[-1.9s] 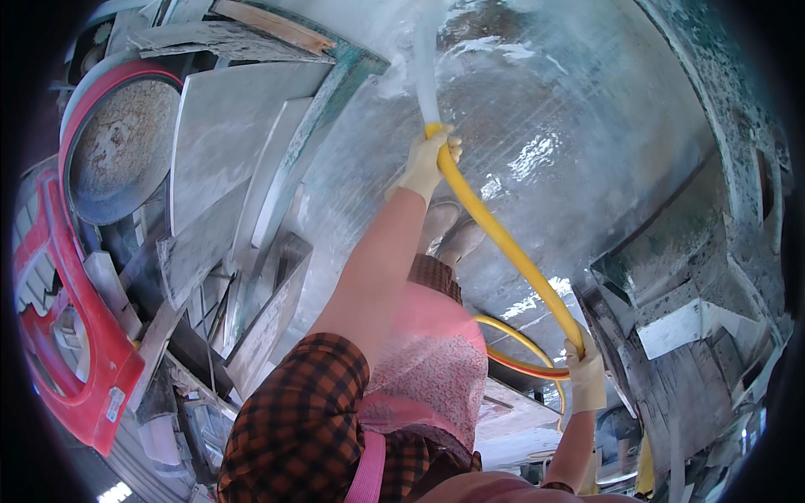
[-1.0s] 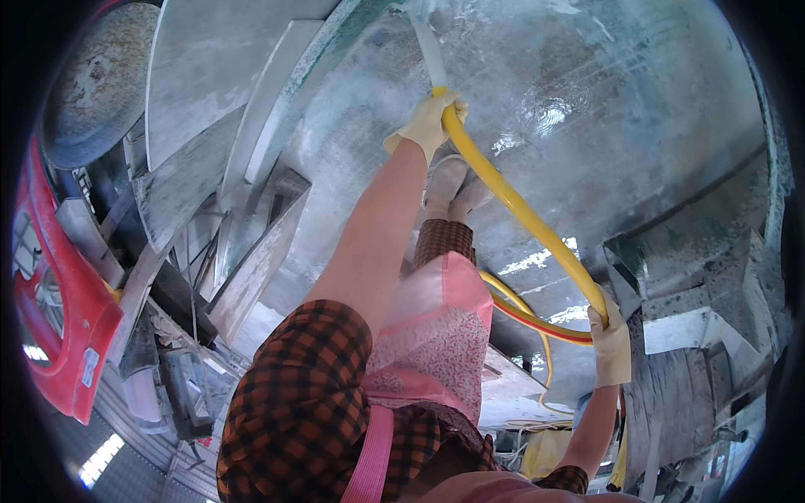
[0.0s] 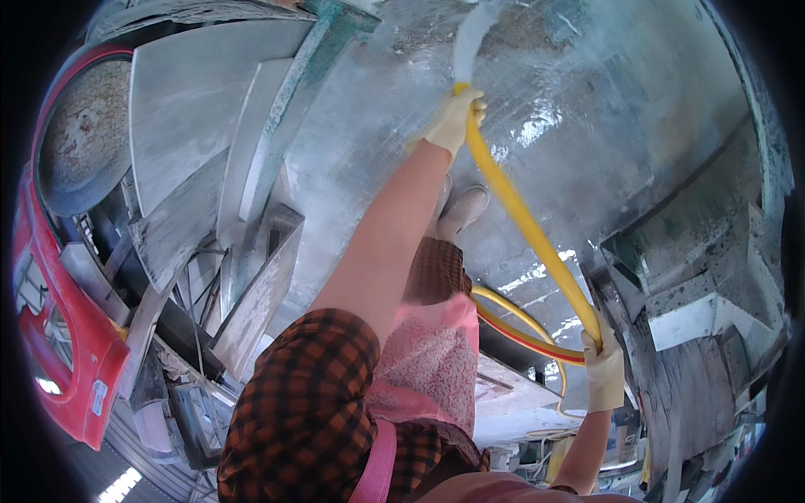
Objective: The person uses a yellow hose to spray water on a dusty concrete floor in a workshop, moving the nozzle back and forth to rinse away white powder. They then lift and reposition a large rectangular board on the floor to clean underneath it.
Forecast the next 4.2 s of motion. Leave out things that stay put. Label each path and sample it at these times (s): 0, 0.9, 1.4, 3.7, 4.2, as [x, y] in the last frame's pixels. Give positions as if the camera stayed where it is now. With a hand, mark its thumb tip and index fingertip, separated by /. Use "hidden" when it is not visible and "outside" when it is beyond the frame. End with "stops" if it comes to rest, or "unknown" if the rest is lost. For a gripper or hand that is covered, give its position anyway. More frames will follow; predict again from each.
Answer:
yellow hose: [525, 221] [486, 99] [405, 18] [362, 35] [370, 60]
left hand: [477, 88]/[480, 95] outside outside outside outside
right hand: [586, 335]/[594, 310] [614, 263]/[624, 225] [573, 198]/[577, 145] [487, 184]/[483, 139] [484, 206]/[495, 162]

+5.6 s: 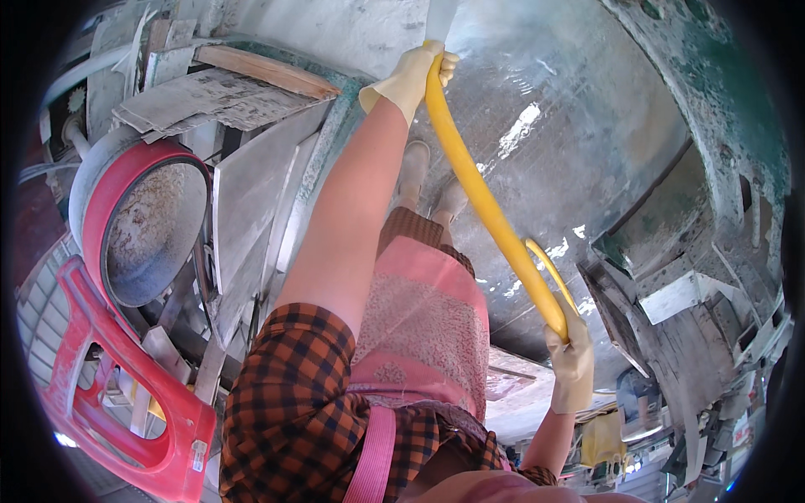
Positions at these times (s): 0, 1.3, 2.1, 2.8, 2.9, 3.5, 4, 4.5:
yellow hose: [484, 205] [466, 212] [460, 230] [486, 234] [497, 236] [504, 209] [506, 127] [493, 84]
left hand: [439, 42]/[454, 59] [422, 65]/[439, 77] [435, 78]/[447, 92] [475, 83]/[485, 98] [465, 90]/[476, 104] [391, 100]/[407, 103] [370, 48]/[382, 49] [385, 33]/[393, 29]
right hand: [546, 325]/[560, 296] [527, 328]/[540, 299] [510, 338]/[524, 309] [521, 353]/[533, 328] [535, 352]/[548, 329] [579, 312]/[591, 282] [608, 244]/[605, 225] [592, 179]/[583, 168]

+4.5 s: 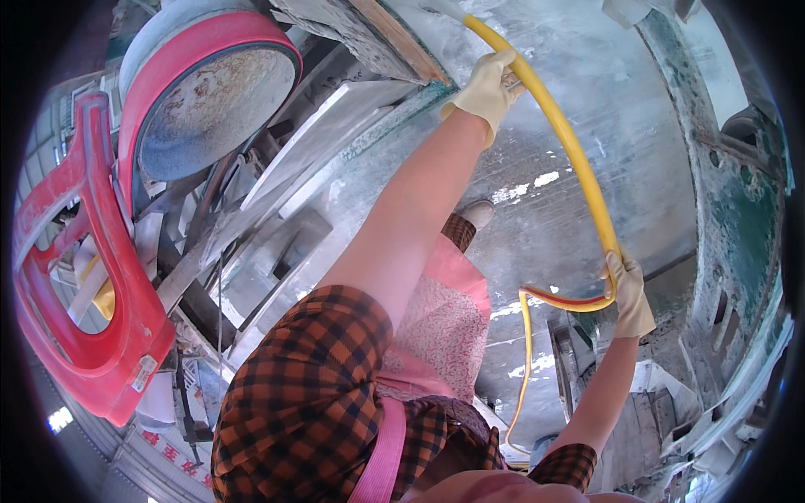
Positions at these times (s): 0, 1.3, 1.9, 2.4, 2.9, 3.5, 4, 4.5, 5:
yellow hose: [572, 146] [544, 119] [524, 119] [530, 115] [536, 133] [535, 128] [508, 138] [499, 108] [483, 65]
left hand: [514, 61]/[518, 61] [383, 211]/[381, 212] [340, 252]/[336, 252] [342, 262]/[340, 261] [337, 266]/[338, 265] [334, 256]/[334, 253] [332, 248]/[331, 244] [334, 253]/[333, 249] [426, 105]/[425, 98]
right hand: [609, 251]/[604, 240] [558, 144]/[556, 135] [527, 131]/[527, 114] [532, 127]/[532, 114] [542, 148]/[541, 132] [528, 142]/[537, 126] [505, 151]/[505, 157] [501, 132]/[497, 136] [498, 85]/[488, 98]

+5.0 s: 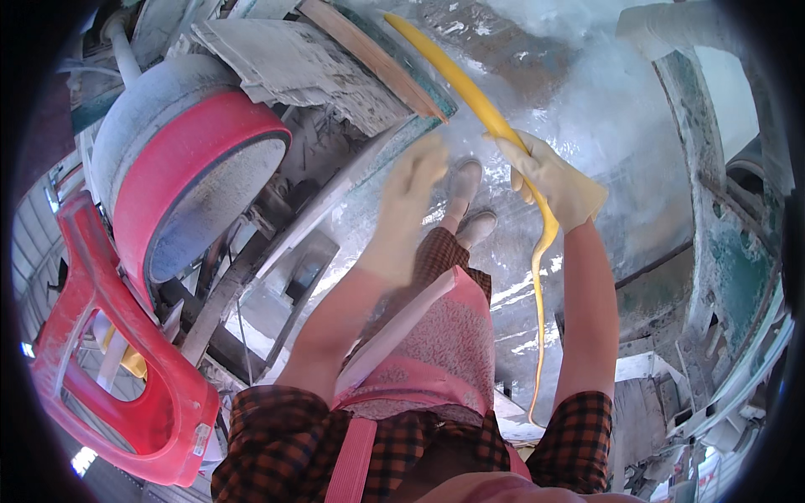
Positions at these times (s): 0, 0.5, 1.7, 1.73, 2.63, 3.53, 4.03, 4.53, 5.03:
yellow hose: [485, 111] [483, 102] [480, 138] [480, 137] [464, 122] [472, 46] outside outside [470, 18]
left hand: [429, 159]/[425, 144] outside/[429, 10] [433, 15]/[440, 29] [435, 16]/[442, 30] [389, 16]/[401, 23] outside outside outside outside
right hand: [504, 140]/[491, 142] [532, 201]/[524, 187] [526, 247]/[532, 216] [526, 249]/[532, 218] [516, 225]/[519, 196] [628, 392]/[692, 298] [406, 22]/outside [460, 13]/outside [633, 241]/[651, 106]

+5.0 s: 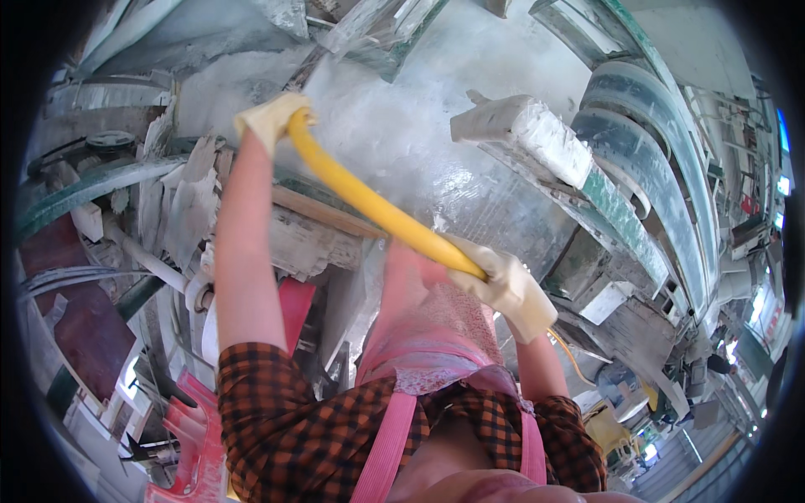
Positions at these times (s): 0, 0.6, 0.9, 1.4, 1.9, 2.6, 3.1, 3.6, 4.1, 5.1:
yellow hose: [380, 211] [472, 184] [479, 173] [480, 181] [453, 242] [460, 289] [449, 308] [477, 302] [463, 317] [521, 319]
left hand: [309, 99]/[312, 109] [433, 46]/[434, 57] [451, 39]/[451, 48] [456, 42]/[458, 54] [386, 138]/[393, 142] [361, 213]/[367, 213] [372, 227]/[376, 229] [448, 211]/[451, 212] [412, 239]/[416, 237] [551, 264]/[548, 265]
right hand: [453, 282]/[448, 238] [512, 289]/[522, 249] [517, 285]/[529, 247] [519, 286]/[531, 253] [517, 310]/[518, 285] [513, 338]/[514, 314] [490, 354]/[489, 333] [502, 362]/[500, 349] [505, 362]/[502, 350] [506, 370]/[510, 364]

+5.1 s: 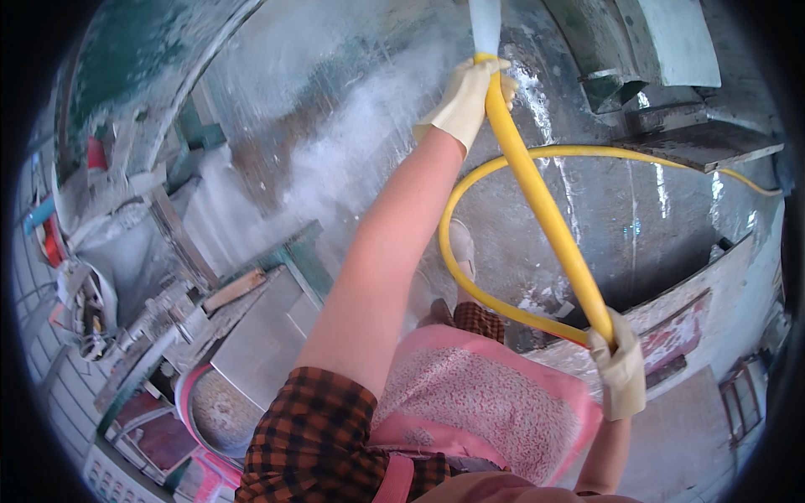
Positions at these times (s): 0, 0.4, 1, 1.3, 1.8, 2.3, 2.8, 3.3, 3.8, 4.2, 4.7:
yellow hose: [543, 207] [510, 158] [532, 147] [495, 145] [469, 163] [471, 157] [492, 189] [529, 202] [499, 165] [472, 199] [488, 235]
left hand: [495, 61]/[506, 67] [406, 30]/[416, 33] [457, 21]/[461, 22] [387, 27]/[393, 28] [349, 60]/[356, 61] [359, 53]/[368, 55] [424, 70]/[430, 75] [491, 77]/[501, 84] [394, 44]/[406, 47] [373, 138]/[384, 137] [409, 193]/[419, 188]
right hand: [592, 331]/[602, 307] [581, 245]/[587, 225] [589, 248]/[593, 234] [564, 225]/[571, 208] [543, 221]/[547, 203] [549, 230]/[554, 209] [565, 290]/[571, 268] [579, 326]/[588, 305] [578, 256]/[581, 233] [578, 244]/[574, 224] [589, 262]/[581, 241]

